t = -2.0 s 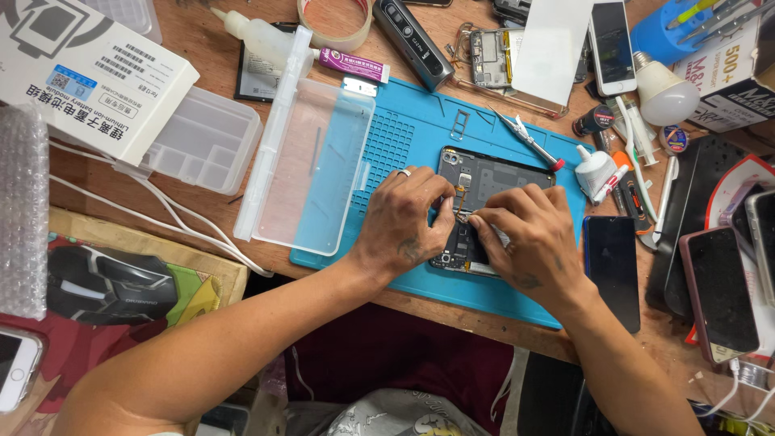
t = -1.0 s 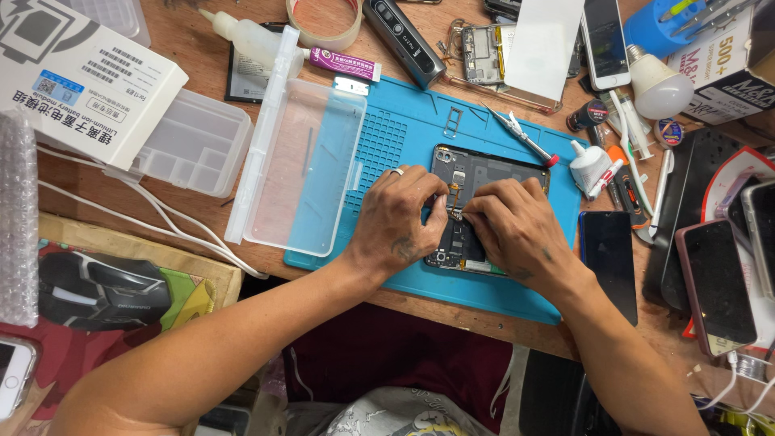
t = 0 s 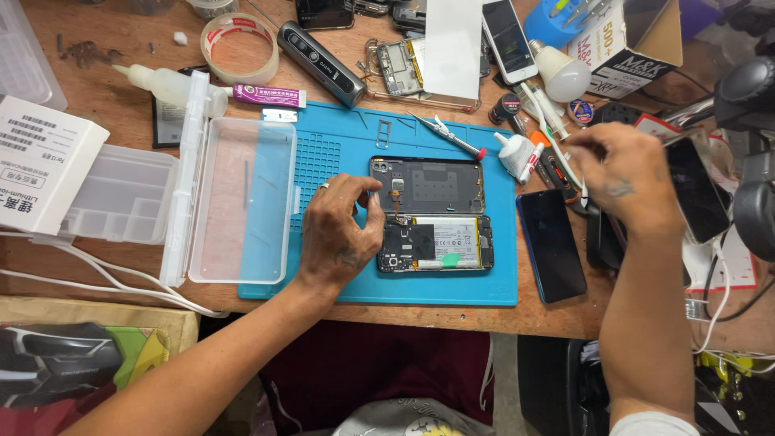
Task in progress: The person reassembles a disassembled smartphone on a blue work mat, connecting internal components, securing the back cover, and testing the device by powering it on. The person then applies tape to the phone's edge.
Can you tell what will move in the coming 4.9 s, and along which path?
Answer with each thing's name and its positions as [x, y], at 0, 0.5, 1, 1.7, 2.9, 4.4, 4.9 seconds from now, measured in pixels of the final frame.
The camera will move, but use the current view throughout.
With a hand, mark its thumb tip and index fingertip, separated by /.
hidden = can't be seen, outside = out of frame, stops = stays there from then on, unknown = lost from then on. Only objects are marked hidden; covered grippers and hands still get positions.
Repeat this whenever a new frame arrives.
right hand: [572, 150]/[572, 137] [501, 116]/[503, 112] [624, 127]/[626, 113] [449, 231]/[444, 220] [416, 219]/[415, 206] [409, 224]/[403, 205] [407, 226]/[402, 208]

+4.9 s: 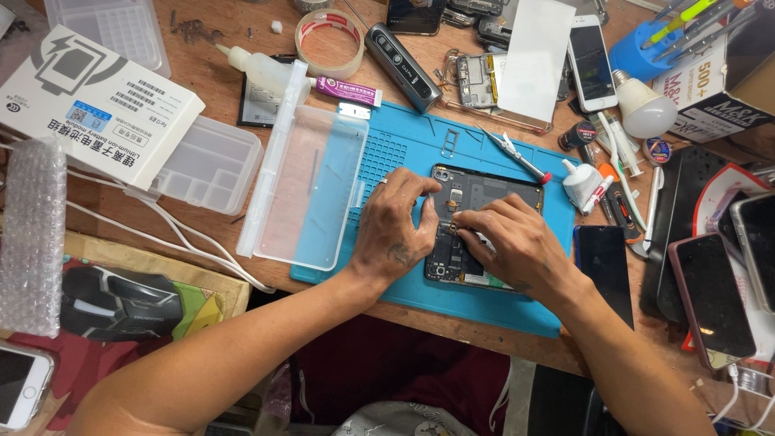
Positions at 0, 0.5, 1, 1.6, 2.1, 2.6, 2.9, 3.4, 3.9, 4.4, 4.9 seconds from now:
tiny metal connector bracket: [453, 225] [455, 225] [453, 226] [457, 224] [470, 231] [474, 229] [474, 229] [481, 233] [468, 230] [459, 229] [457, 230]
left hand: [430, 204]/[433, 191] [431, 205]/[434, 192] [431, 205]/[435, 191] [431, 204]/[435, 193] [467, 233]/[461, 220] [467, 237]/[467, 229] [472, 235]/[464, 232] [471, 242]/[474, 237] [438, 196]/[443, 188] [436, 196]/[442, 192] [436, 199]/[442, 195]
right hand: [460, 238]/[460, 219] [464, 232]/[465, 212] [462, 238]/[465, 212] [462, 231]/[464, 210] [481, 234]/[491, 204] [484, 230]/[493, 204] [489, 233]/[493, 206] [493, 237]/[495, 213] [479, 233]/[488, 208] [468, 237]/[472, 211] [467, 239]/[471, 213]

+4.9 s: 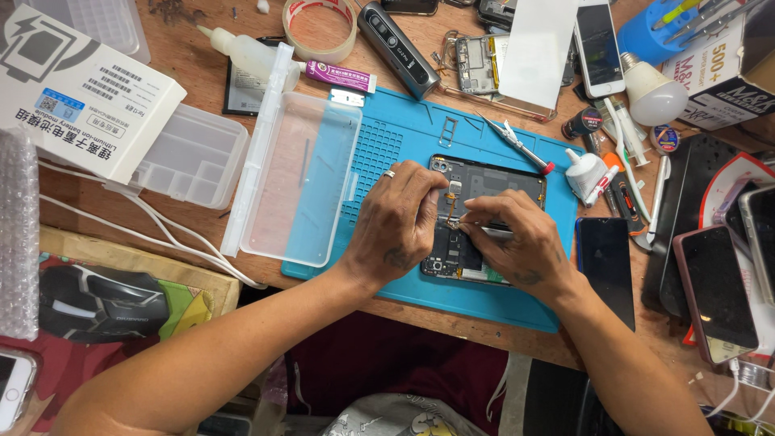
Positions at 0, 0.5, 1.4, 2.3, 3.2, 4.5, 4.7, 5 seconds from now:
silver precision screwdriver with red cap: [522, 148] [522, 148] [522, 148] [530, 132] [589, 172] [558, 199] [546, 206] [546, 207]
left hand: [432, 191]/[438, 186] [432, 193]/[439, 187] [433, 194]/[440, 188] [431, 193]/[439, 187] [426, 187]/[434, 182] [426, 188]/[433, 182] [431, 204]/[442, 192] [436, 232]/[459, 223]
right hand: [465, 231]/[469, 204] [463, 231]/[468, 209] [474, 226]/[473, 208] [527, 135]/[528, 124] [561, 177]/[610, 134] [533, 210]/[575, 163] [522, 213]/[559, 173] [522, 211]/[557, 174]

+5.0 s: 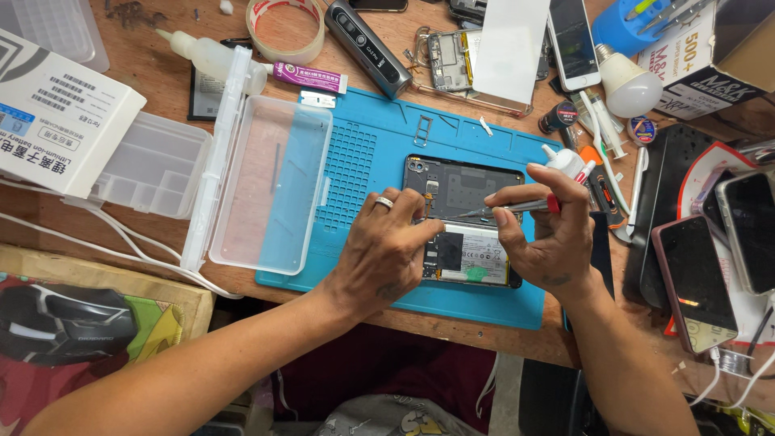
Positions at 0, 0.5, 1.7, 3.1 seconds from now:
silver precision screwdriver with red cap: [518, 207] [514, 208] [505, 214] [475, 223]
right hand: [499, 210]/[531, 172] [495, 211]/[528, 173] [486, 215]/[514, 180] [450, 225]/[472, 203]

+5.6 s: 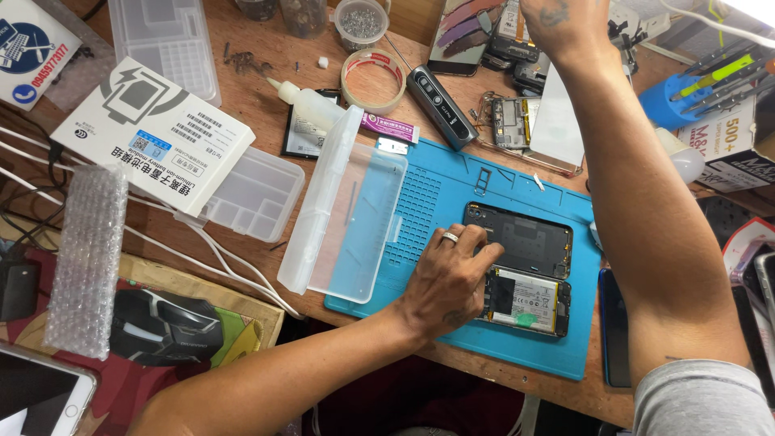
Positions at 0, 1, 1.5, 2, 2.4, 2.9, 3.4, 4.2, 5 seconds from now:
silver precision screwdriver with red cap: hidden hidden hidden hidden [553, 3] [493, 55] [516, 51] [492, 61] [519, 27]
left hand: [473, 269]/[495, 250] [478, 268]/[493, 250] [477, 266]/[492, 249] [478, 266]/[494, 248] [476, 265]/[492, 248] [478, 262]/[494, 246] [476, 253]/[490, 235] [473, 245]/[485, 227] [474, 246]/[486, 230]

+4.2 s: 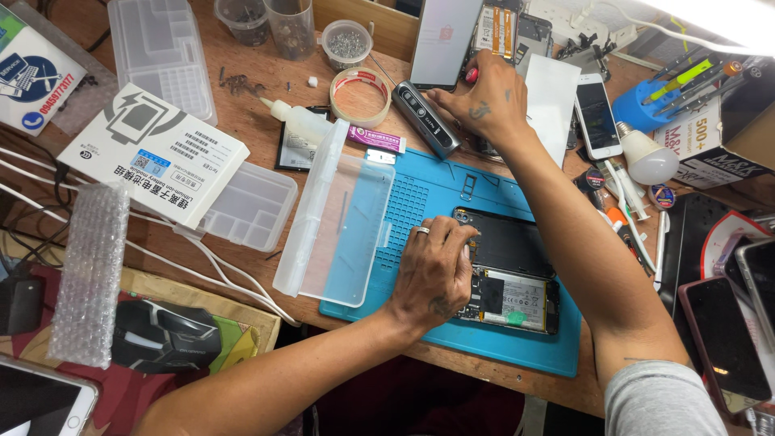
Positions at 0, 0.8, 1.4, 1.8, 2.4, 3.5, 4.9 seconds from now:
silver precision screwdriver with red cap: [471, 76] [494, 44] [515, 37] [541, 1] hidden [634, 251] [538, 257]
right hand: [431, 96]/[473, 79] [458, 63]/[480, 43] [481, 31]/[490, 22] outside/[506, 0] outside [616, 248]/[591, 241] [542, 266]/[537, 253]

